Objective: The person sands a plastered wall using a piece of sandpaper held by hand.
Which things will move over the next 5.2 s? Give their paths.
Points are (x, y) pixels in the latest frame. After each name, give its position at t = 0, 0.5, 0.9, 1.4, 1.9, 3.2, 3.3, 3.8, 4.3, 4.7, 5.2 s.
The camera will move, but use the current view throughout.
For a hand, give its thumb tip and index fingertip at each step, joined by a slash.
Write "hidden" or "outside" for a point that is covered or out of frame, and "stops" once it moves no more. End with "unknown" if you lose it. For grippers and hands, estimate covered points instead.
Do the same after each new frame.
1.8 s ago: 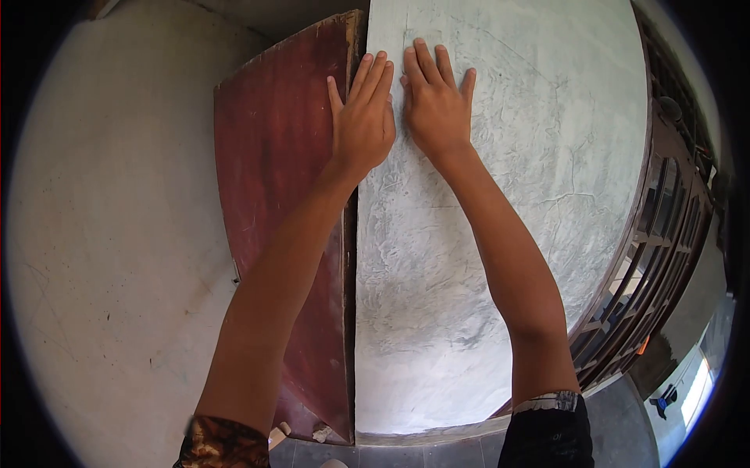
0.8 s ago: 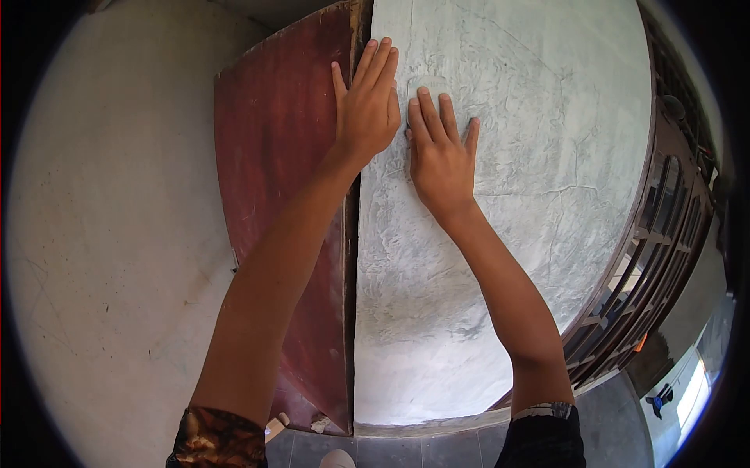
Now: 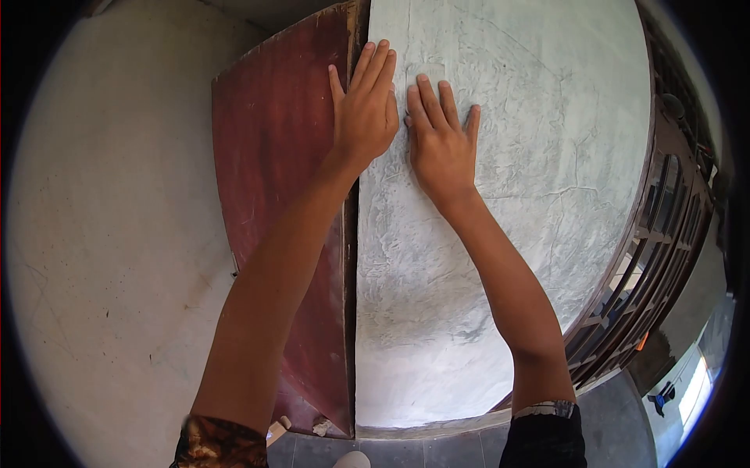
small grey piece of sandpaper: (425, 87) (428, 37) (427, 40) (423, 92) (428, 76) (429, 57) (424, 96) (422, 89) (430, 48) (430, 57) (431, 69)
right hand: (410, 110)/(413, 78) (409, 74)/(415, 43) (406, 72)/(412, 41) (404, 120)/(410, 88) (409, 103)/(416, 72) (410, 91)/(415, 61) (406, 126)/(412, 94) (407, 115)/(412, 85) (411, 79)/(417, 49) unknown

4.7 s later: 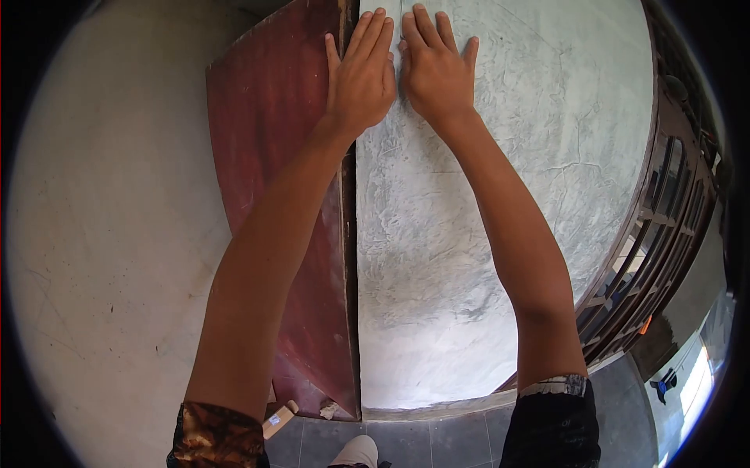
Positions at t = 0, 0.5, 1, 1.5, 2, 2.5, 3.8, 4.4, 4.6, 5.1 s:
small grey piece of sandpaper: (424, 30) (425, 42) (425, 69) (421, 34) (423, 18) (418, 69) (418, 7) (422, 55) (418, 17) (420, 57)

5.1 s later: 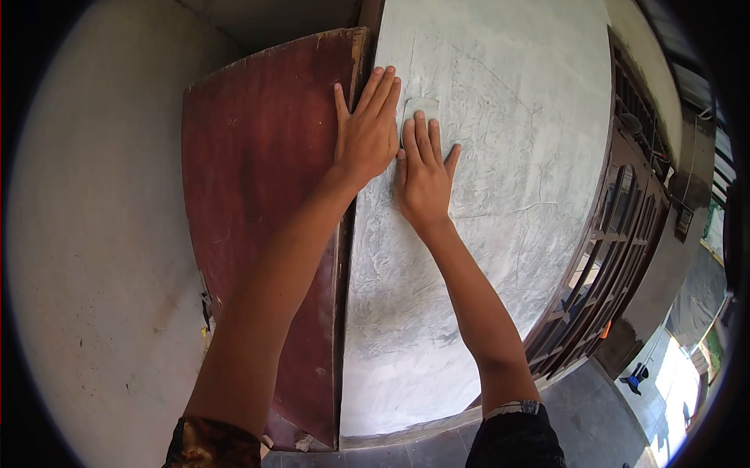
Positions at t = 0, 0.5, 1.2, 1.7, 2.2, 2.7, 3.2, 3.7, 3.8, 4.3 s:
small grey piece of sandpaper: (421, 118) (423, 96) (423, 107) (431, 64) (425, 109) (420, 111) (430, 73) (423, 106) (425, 97) hidden
right hand: (404, 143)/(411, 114) (408, 124)/(413, 96) (407, 128)/(415, 101) (410, 103)/(418, 75) (402, 141)/(411, 111) (403, 130)/(410, 100) (408, 104)/(417, 75) (402, 128)/(412, 99) (405, 120)/(414, 90) (410, 102)/(417, 74)

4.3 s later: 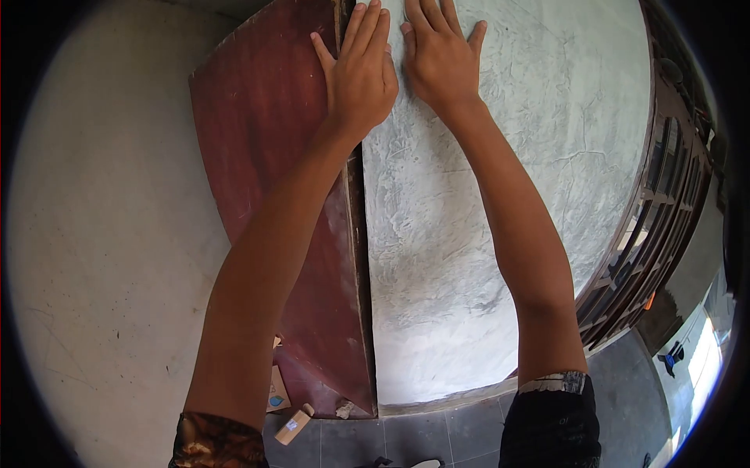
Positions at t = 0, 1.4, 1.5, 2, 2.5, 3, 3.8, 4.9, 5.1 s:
small grey piece of sandpaper: hidden (427, 6) (427, 10) (424, 74) (425, 23) (423, 6) (426, 43) (427, 40) (425, 31)
right hand: (407, 34)/(409, 2) (407, 43)/(409, 11) (407, 49)/(410, 15) (408, 100)/(411, 65) (409, 60)/(409, 27) (406, 43)/(409, 11) (407, 80)/(410, 47) (407, 82)/(411, 48) (408, 67)/(411, 33)

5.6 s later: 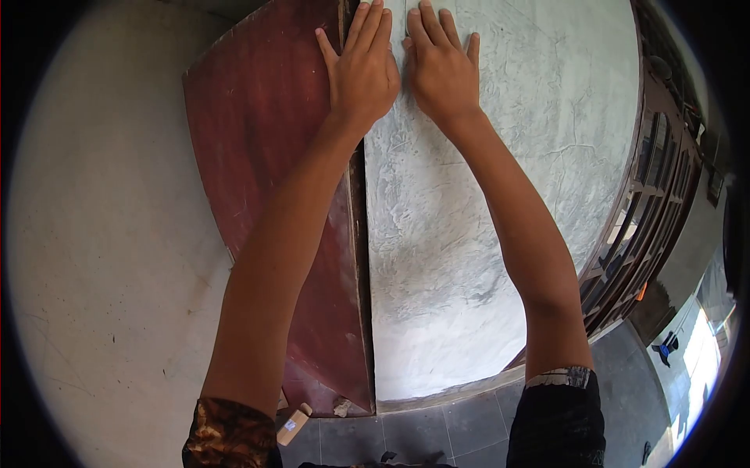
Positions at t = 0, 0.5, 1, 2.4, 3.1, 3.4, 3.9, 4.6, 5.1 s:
small grey piece of sandpaper: (428, 14) (419, 75) (427, 23) (425, 64) (422, 61) (424, 47) (427, 49) (421, 70) (428, 16)
right hand: (409, 52)/(414, 22) (406, 97)/(408, 66) (409, 58)/(413, 28) (407, 90)/(411, 56) (405, 96)/(409, 64) (406, 81)/(409, 51) (412, 69)/(415, 39) (408, 93)/(410, 62) (410, 51)/(413, 22)

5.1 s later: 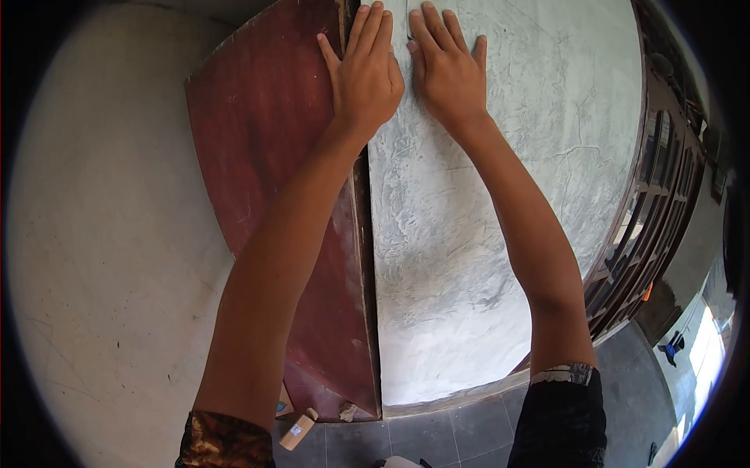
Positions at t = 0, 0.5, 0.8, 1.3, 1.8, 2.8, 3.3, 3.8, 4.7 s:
small grey piece of sandpaper: (430, 18) (431, 21) (431, 17) (431, 23) (424, 61) (429, 37) (429, 16) (428, 42) (425, 69)
right hand: (413, 54)/(414, 25) (413, 56)/(415, 24) (414, 53)/(415, 20) (416, 57)/(414, 26) (412, 90)/(412, 57) (413, 72)/(412, 41) (415, 50)/(415, 19) (412, 71)/(413, 39) (413, 97)/(414, 63)

